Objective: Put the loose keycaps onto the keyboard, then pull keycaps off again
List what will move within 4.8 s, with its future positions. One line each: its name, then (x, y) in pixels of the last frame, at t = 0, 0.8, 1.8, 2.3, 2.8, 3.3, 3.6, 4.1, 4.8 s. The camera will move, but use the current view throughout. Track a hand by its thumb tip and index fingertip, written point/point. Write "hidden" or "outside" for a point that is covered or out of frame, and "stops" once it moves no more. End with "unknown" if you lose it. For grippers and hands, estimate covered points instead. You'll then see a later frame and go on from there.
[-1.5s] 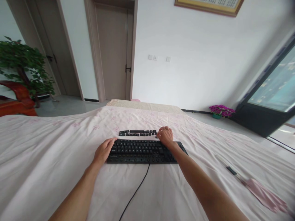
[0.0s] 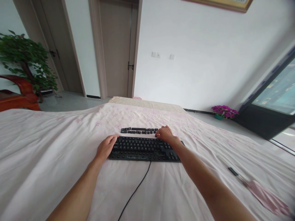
small black keycap: (156, 136) (157, 134) (156, 148) (156, 149) (156, 149) (156, 149) hidden hidden hidden
right hand: (158, 137)/(157, 136) (158, 135)/(157, 134) (157, 149)/(156, 149) (157, 149)/(157, 150) (157, 150)/(157, 152) (157, 151)/(158, 153) (160, 153)/(155, 150) (163, 153)/(155, 150) (164, 135)/(164, 136)

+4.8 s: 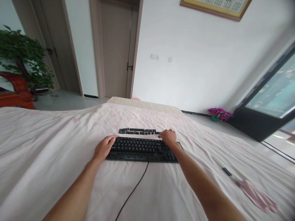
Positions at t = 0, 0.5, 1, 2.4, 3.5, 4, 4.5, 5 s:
small black keycap: (159, 136) (159, 138) (158, 138) (159, 145) (157, 149) (157, 150) hidden hidden
right hand: (161, 135)/(161, 136) (160, 137)/(160, 136) (160, 138)/(159, 136) (160, 147)/(159, 144) (159, 151)/(159, 153) (159, 151)/(160, 154) (161, 155)/(158, 155) (165, 151)/(159, 151)

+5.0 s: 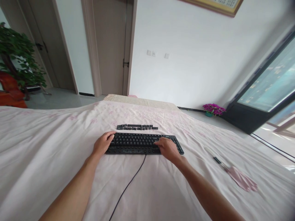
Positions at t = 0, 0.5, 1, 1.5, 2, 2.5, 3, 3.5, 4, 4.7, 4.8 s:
wide black keycap: (119, 128) (119, 128) (119, 128) (119, 128) (119, 128) (119, 128) (119, 128) (119, 128) (114, 131) (115, 135) (118, 135)
right hand: (161, 144)/(156, 144) (178, 140)/(179, 135) (180, 140)/(179, 137) (180, 141)/(179, 137) (179, 141)/(178, 137) (158, 137)/(156, 136) (122, 126)/(122, 126) (121, 126)/(121, 127) (117, 131)/(115, 130) (118, 137)/(117, 137) (120, 138)/(119, 137)

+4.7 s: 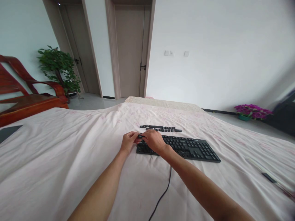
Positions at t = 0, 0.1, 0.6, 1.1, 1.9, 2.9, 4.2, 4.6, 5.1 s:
wide black keycap: (141, 136) (143, 136) (142, 145) stops
small black keycap: (147, 129) (147, 129) (147, 129) (147, 129) (147, 129) (147, 129) (147, 129) (145, 129) (141, 133)
right hand: (144, 137)/(143, 137) (145, 138)/(144, 138) (145, 147)/(144, 147) (144, 148)/(145, 150) (144, 147)/(143, 149) (144, 149)/(142, 150) (148, 126)/(147, 128) (146, 128)/(146, 128) (143, 132)/(141, 132)

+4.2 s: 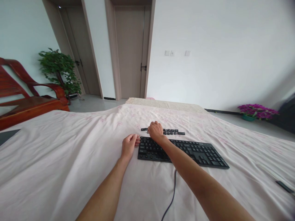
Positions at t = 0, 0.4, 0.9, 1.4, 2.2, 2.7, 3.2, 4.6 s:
small black keycap: (148, 132) (147, 132) (142, 137) (144, 138) (148, 152) (148, 152) (149, 152) hidden
left hand: (137, 135)/(140, 137) (138, 135)/(139, 136) (142, 137)/(141, 137) (143, 138)/(143, 138) (141, 137)/(142, 138) stops
right hand: (149, 130)/(149, 131) (147, 132)/(147, 132) (145, 137)/(142, 137) (146, 139)/(144, 138) (150, 153)/(148, 152) (150, 153)/(151, 155) (150, 153)/(151, 155) (154, 131)/(154, 133)

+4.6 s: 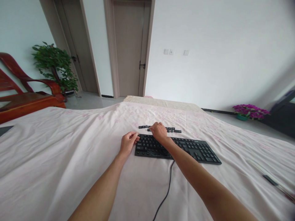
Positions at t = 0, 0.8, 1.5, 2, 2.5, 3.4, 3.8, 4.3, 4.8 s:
small black keycap: (149, 130) (145, 130) (140, 135) (142, 135) (151, 149) (150, 149) hidden hidden hidden
right hand: (151, 128)/(151, 130) (146, 129)/(146, 129) (142, 136)/(140, 135) (145, 137)/(143, 136) (152, 149)/(150, 149) (152, 153)/(152, 154) (154, 153)/(152, 155) (154, 128)/(153, 130) (151, 130)/(151, 130)

